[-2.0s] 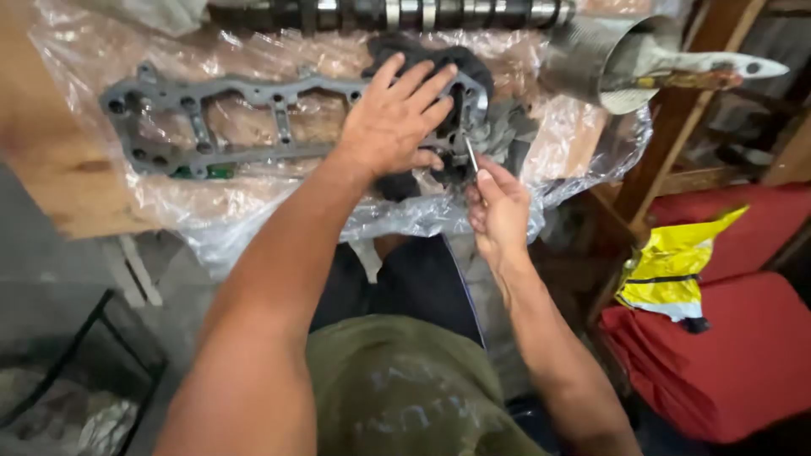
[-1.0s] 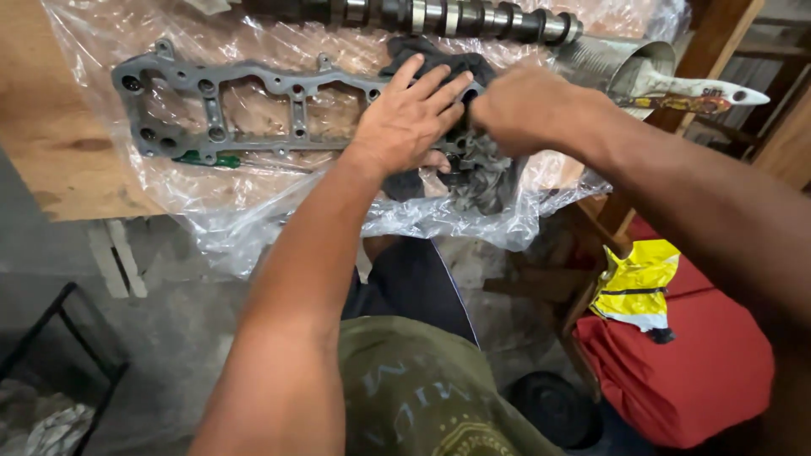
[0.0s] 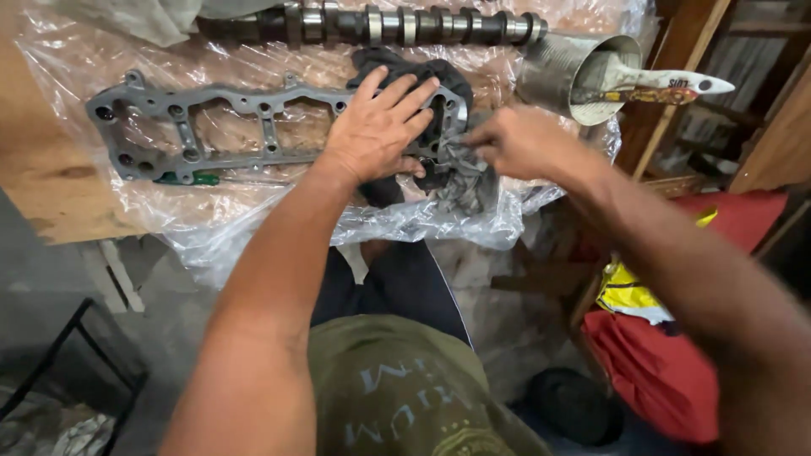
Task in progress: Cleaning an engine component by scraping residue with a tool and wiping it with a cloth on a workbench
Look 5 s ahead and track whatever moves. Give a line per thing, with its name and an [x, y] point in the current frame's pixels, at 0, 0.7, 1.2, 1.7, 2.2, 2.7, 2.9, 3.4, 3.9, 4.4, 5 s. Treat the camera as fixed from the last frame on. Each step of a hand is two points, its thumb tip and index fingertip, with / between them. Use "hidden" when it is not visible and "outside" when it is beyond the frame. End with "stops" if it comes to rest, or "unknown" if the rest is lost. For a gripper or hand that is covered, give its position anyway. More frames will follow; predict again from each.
aluminium camshaft carrier frame: [279, 127] [273, 125] [274, 128] [281, 129] [295, 129] [294, 131] [294, 128] [298, 132] [297, 130] [316, 125] [302, 130]
grey rag: [464, 171] [470, 158] [468, 164] [485, 147] [481, 162] [480, 155] [485, 152] [471, 165] [487, 152] [487, 152] [475, 164]
yellow-handled screwdriver: [479, 142] [476, 175] [475, 170] [473, 164] [504, 153] [505, 168] [468, 131] [477, 90] [462, 152] [519, 189] hidden
left hand: [419, 174]/[431, 110] [420, 176]/[429, 109] [419, 172]/[427, 108] [417, 174]/[426, 109] [420, 176]/[425, 109] [422, 179]/[424, 110] [421, 176]/[424, 111] [431, 178]/[427, 114] [422, 175]/[427, 113] [376, 174]/[397, 90] [387, 165]/[380, 86]
right hand: [477, 151]/[458, 150] [489, 188]/[462, 157] [479, 177]/[459, 154] [452, 162]/[463, 138] [498, 146]/[497, 145] [493, 158]/[501, 158] [450, 134]/[466, 137] [457, 93]/[474, 97] [460, 161]/[471, 151] [513, 182]/[521, 171] [482, 142]/[477, 132]

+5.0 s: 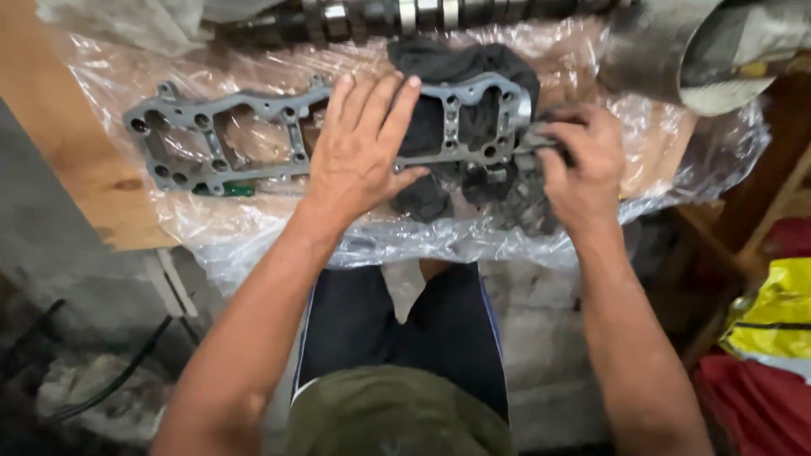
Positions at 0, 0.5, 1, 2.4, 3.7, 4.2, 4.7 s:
aluminium camshaft carrier frame: [327, 136] [308, 139] [293, 141] [321, 131] [351, 120] stops
grey rag: [539, 171] [527, 192] [521, 180] [494, 261] [332, 309] [598, 357] [576, 453]
left hand: [428, 173]/[412, 79] [419, 173]/[404, 85] [357, 243]/[361, 215] [217, 197]/[130, 164] [169, 413]/[207, 270] [762, 448]/[795, 434] outside
right hand: [548, 142]/[540, 130] [492, 153]/[505, 142] [537, 112]/[530, 91] [455, 212]/[432, 154] [426, 348]/[498, 333] unknown

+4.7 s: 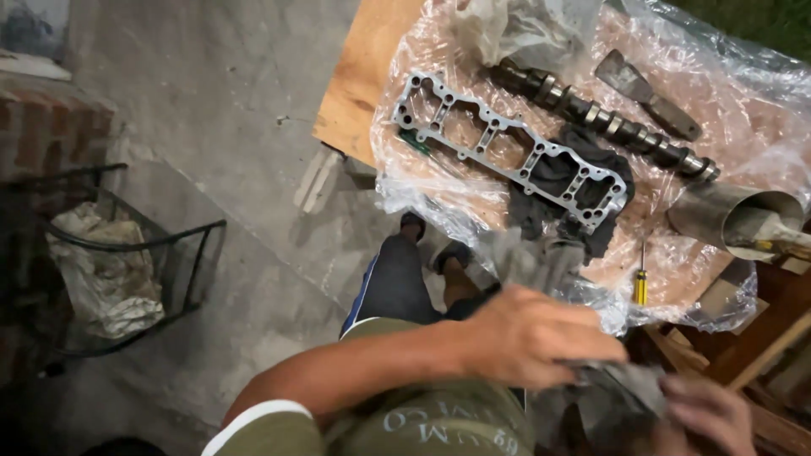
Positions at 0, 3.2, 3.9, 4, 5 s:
grey rag: [596, 380] [400, 172] [400, 168] [397, 166] [390, 172]
left hand: [590, 352]/[621, 361] [406, 129]/[401, 120] stops

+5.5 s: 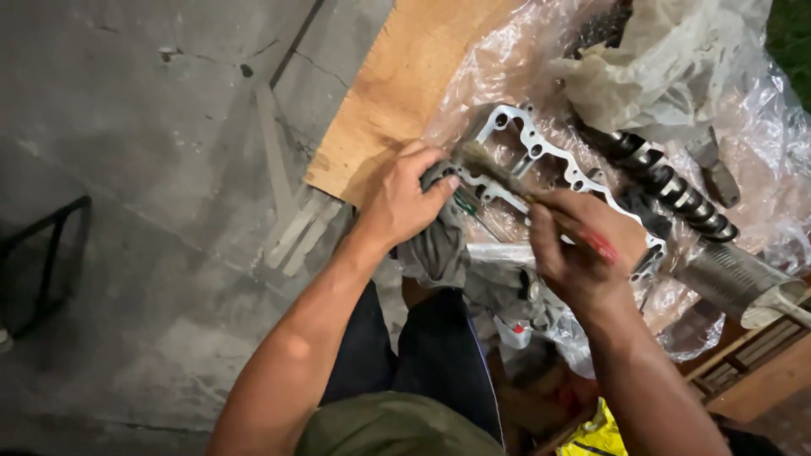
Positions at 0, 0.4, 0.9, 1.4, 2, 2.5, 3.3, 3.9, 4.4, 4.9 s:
grey rag: [440, 243] [443, 247] [447, 249] [442, 249] [440, 253] [442, 254] [447, 253] [443, 257] stops
paintbrush with worn red and yellow handle: [535, 200] [592, 181] [572, 167] [539, 221] [554, 244] [542, 252] [538, 211] [534, 213] [541, 224] [545, 209]
right hand: [541, 214]/[546, 200] [575, 197]/[580, 184] [568, 154]/[573, 143] [532, 224]/[533, 211] [551, 250]/[555, 239] [536, 267]/[534, 251] [523, 216]/[526, 206] [523, 219]/[524, 201] [525, 232]/[523, 219] [531, 204]/[542, 200]

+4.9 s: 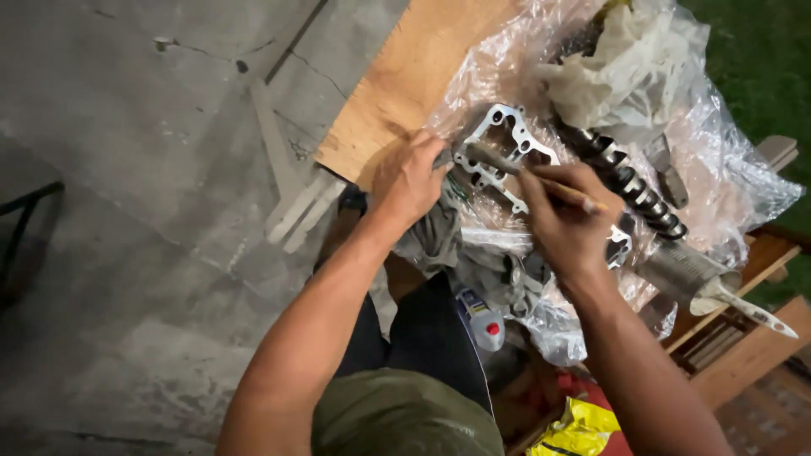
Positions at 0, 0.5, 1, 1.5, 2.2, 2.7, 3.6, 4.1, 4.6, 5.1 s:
aluminium camshaft carrier frame: [540, 185] [546, 193] [550, 191] [550, 191] [550, 191] [550, 191] [550, 191] [562, 175] [568, 154] [547, 163]
grey rag: [437, 234] [441, 232] [443, 229] [438, 239] [532, 300] [478, 208] [435, 215] [471, 193] [471, 183] [451, 201]
green-handled screwdriver: [461, 194] [461, 194] [461, 194] [461, 194] [461, 194] [460, 195] [458, 198] [582, 238] [549, 191] [504, 171]
paintbrush with worn red and yellow handle: [532, 177] [536, 182] [615, 204] [694, 317] [714, 312] stops
left hand: [449, 167]/[447, 153] [452, 164]/[450, 143] [435, 162]/[435, 141] [439, 171]/[439, 148] [518, 302]/[511, 271] [466, 212]/[454, 189] [425, 208]/[424, 191] [478, 170]/[468, 146] [456, 163]/[451, 142] [434, 116]/[509, 97]
right hand: [520, 176]/[529, 172] [537, 176]/[544, 176] [604, 183]/[610, 181] [720, 354]/[720, 347] [551, 296]/[563, 280] [501, 198]/[519, 189] [450, 206]/[465, 185] [587, 245]/[596, 245] [540, 184]/[548, 186] [499, 181]/[490, 159]

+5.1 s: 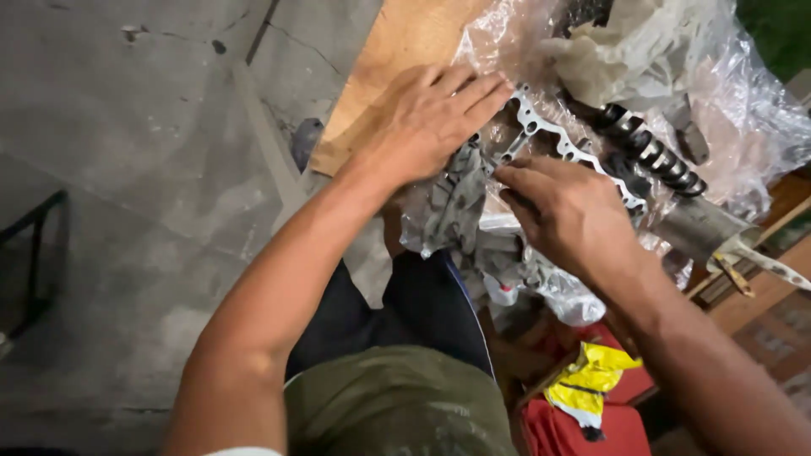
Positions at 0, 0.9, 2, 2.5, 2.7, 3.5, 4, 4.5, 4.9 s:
aluminium camshaft carrier frame: [555, 158] [537, 160] [585, 167] [572, 159] [568, 162] [539, 172] [553, 171] [553, 163] [555, 164]
grey rag: [456, 203] [443, 206] [496, 151] [501, 170] [506, 166] [502, 167] [505, 173] stops
green-handled screwdriver: [509, 177] [484, 198] [558, 86] [535, 138] [539, 117] [527, 97] [548, 121] [525, 105] [518, 98]
left hand: [429, 112]/[509, 85] [449, 104]/[506, 79] [503, 153]/[491, 124] [498, 137]/[493, 77] [502, 152]/[491, 79] [490, 157]/[494, 89] [499, 119]/[511, 74] stops
right hand: [505, 189]/[494, 164] [524, 207]/[518, 191] [523, 88]/[537, 77] [545, 174]/[533, 148] [545, 144]/[534, 139] [560, 133]/[552, 120] [588, 140]/[567, 124] [560, 137]/[536, 125] [560, 135]/[543, 123]

